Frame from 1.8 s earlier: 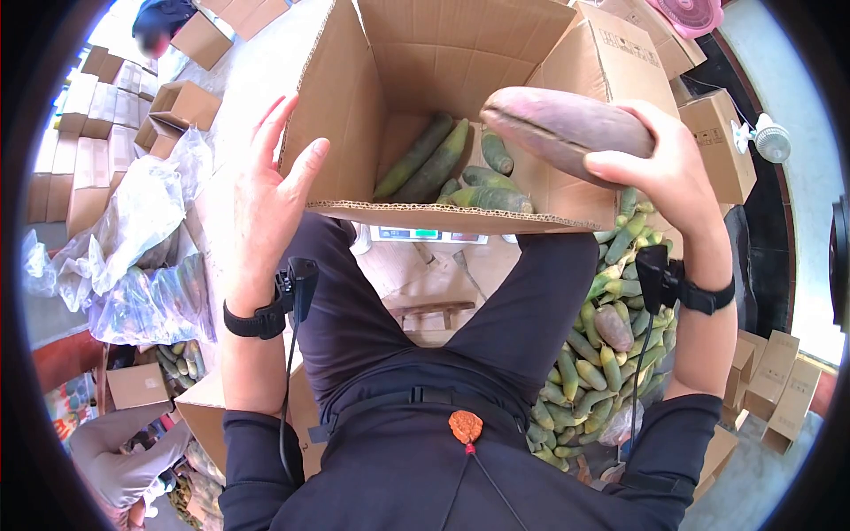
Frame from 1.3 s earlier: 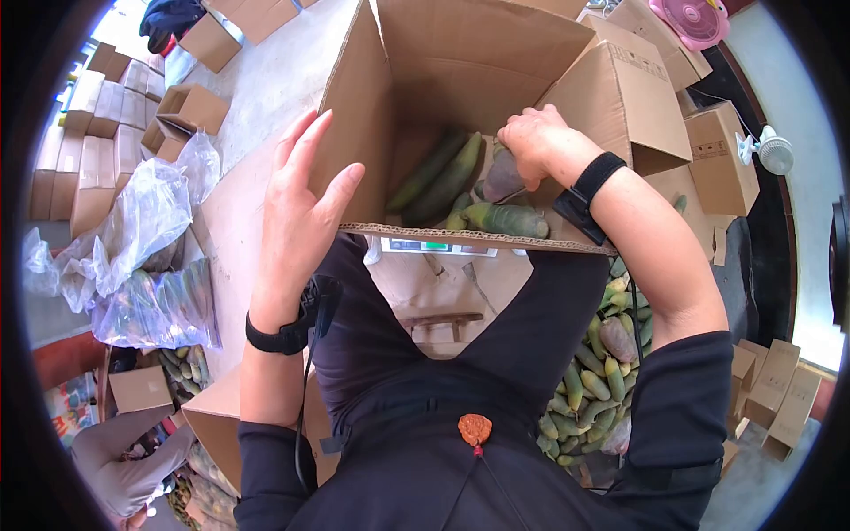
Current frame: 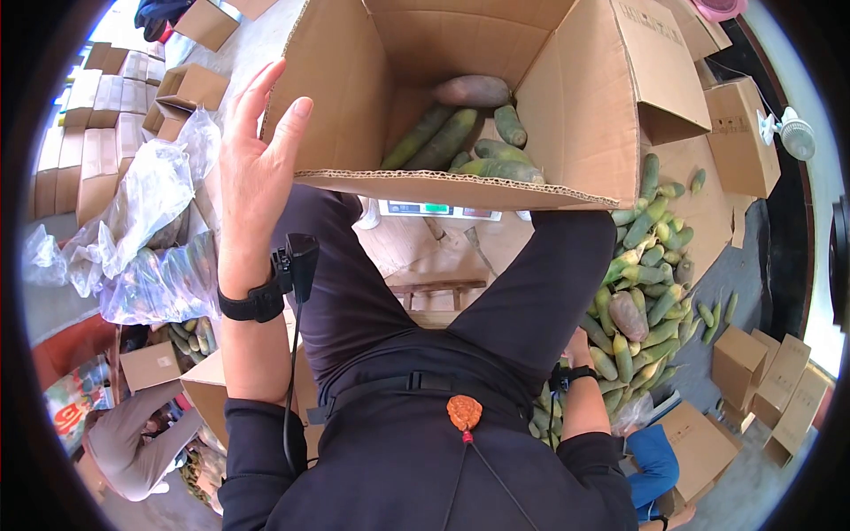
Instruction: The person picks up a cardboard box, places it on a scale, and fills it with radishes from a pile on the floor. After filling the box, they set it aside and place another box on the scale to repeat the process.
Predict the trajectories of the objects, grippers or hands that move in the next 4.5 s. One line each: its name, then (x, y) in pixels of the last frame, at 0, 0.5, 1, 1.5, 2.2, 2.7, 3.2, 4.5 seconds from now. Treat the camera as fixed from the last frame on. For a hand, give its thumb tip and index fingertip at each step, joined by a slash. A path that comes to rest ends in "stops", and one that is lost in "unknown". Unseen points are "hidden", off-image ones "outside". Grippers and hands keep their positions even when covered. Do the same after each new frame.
green radish: hidden hidden hidden hidden hidden hidden (569, 359) (626, 87)
left hand: (302, 102)/(282, 64) (314, 98)/(295, 57) (305, 102)/(272, 58) (323, 125)/(291, 59) (319, 113)/(299, 62) (318, 107)/(297, 55) (329, 107)/(302, 61) (315, 117)/(283, 58)
right hand: (561, 329)/(558, 326) (559, 319)/(557, 318) (668, 191)/(662, 187) (618, 253)/(616, 250) (563, 335)/(561, 338) (551, 320)/(545, 322) (569, 361)/(589, 359) (693, 134)/(692, 89)

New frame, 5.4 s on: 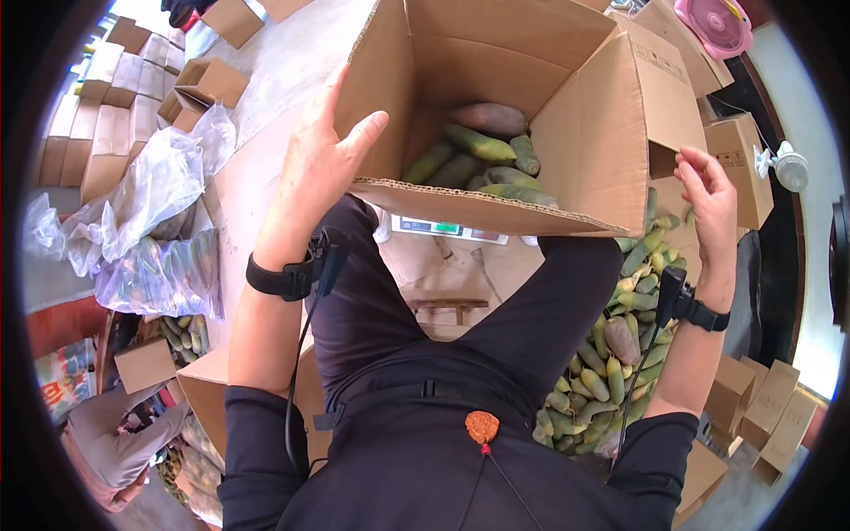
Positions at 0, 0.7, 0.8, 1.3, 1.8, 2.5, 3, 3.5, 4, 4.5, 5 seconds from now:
large open cardboard box: (494, 119) (489, 110) (491, 108) (491, 98) (392, 53) (267, 256) (259, 282) (250, 279) (240, 267) stops
left hand: (382, 116)/(348, 64) (361, 94)/(334, 72) (360, 100)/(334, 90) (345, 63)/(341, 69) (206, 78)/(201, 86) (157, 304)/(155, 305) (171, 330)/(165, 329) (175, 240)/(165, 223) (435, 140)/(441, 128) (428, 78)/(432, 79) (434, 66)/(437, 65)
right hand: (684, 161)/(681, 149) (647, 141)/(648, 162) (635, 132)/(649, 162) (608, 90)/(605, 98) outside (251, 244)/(267, 246) (234, 285)/(256, 289) (482, 37)/(491, 54) outside outside outside

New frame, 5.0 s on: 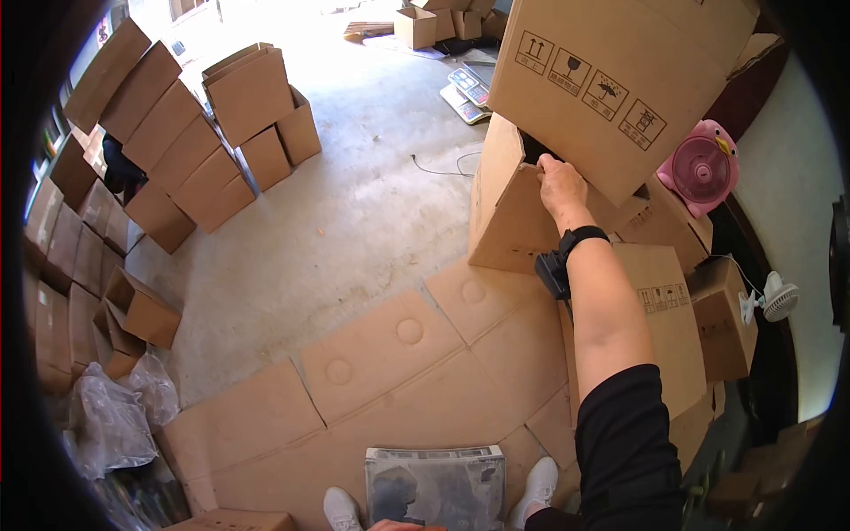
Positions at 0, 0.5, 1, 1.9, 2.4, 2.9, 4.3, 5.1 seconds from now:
large cardboard box with printed symbols: (614, 82) (614, 82) (614, 82) (651, 161) outside outside outside outside
open brown cardboard box: (521, 210) (594, 329) hidden hidden hidden hidden hidden hidden

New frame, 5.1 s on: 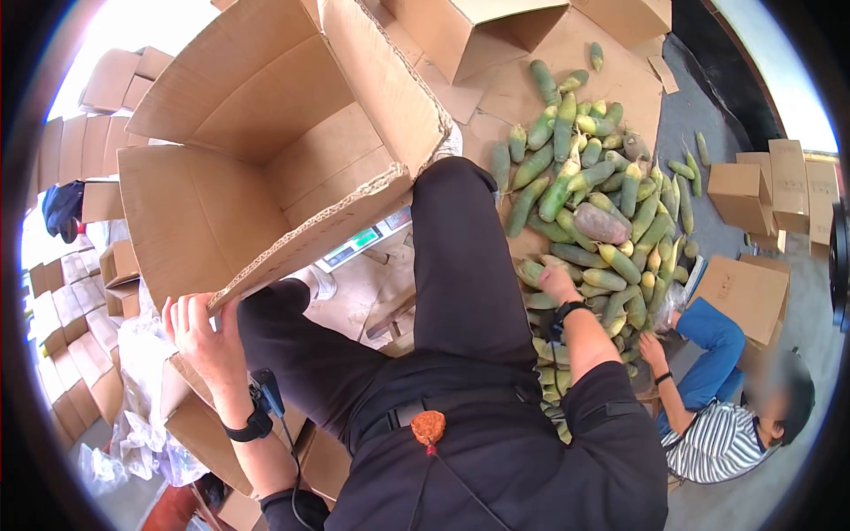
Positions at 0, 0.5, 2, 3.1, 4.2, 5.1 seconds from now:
large cardboard box with printed symbols: (286, 153) (290, 148) (244, 140) (276, 144) (294, 142) (264, 128)
green radish with pale root end: (534, 273) hidden (555, 175) (356, 187) stops
left hand: (226, 296)/(211, 300) (224, 301)/(213, 296) (227, 292)/(210, 298) (222, 288)/(206, 294) (214, 280)/(198, 279) (217, 283)/(198, 286)
right hand: (542, 277)/(541, 276) (523, 275)/(517, 259) (572, 189)/(584, 169) (346, 109)/(323, 103) (498, 228)/(504, 217) (560, 45)/outside

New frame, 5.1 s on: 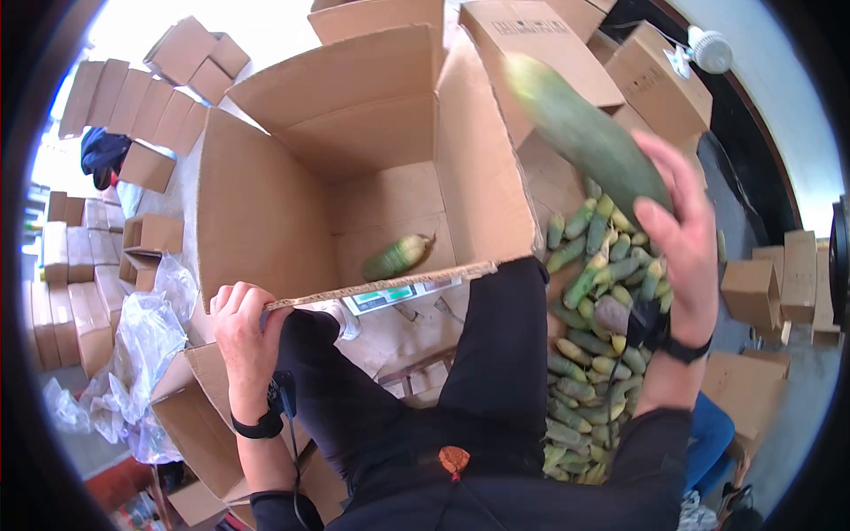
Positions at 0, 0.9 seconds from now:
large cardboard box with printed symbols: (365, 179) (383, 199)
right hand: (641, 201)/(631, 146) (537, 236)/(521, 224)

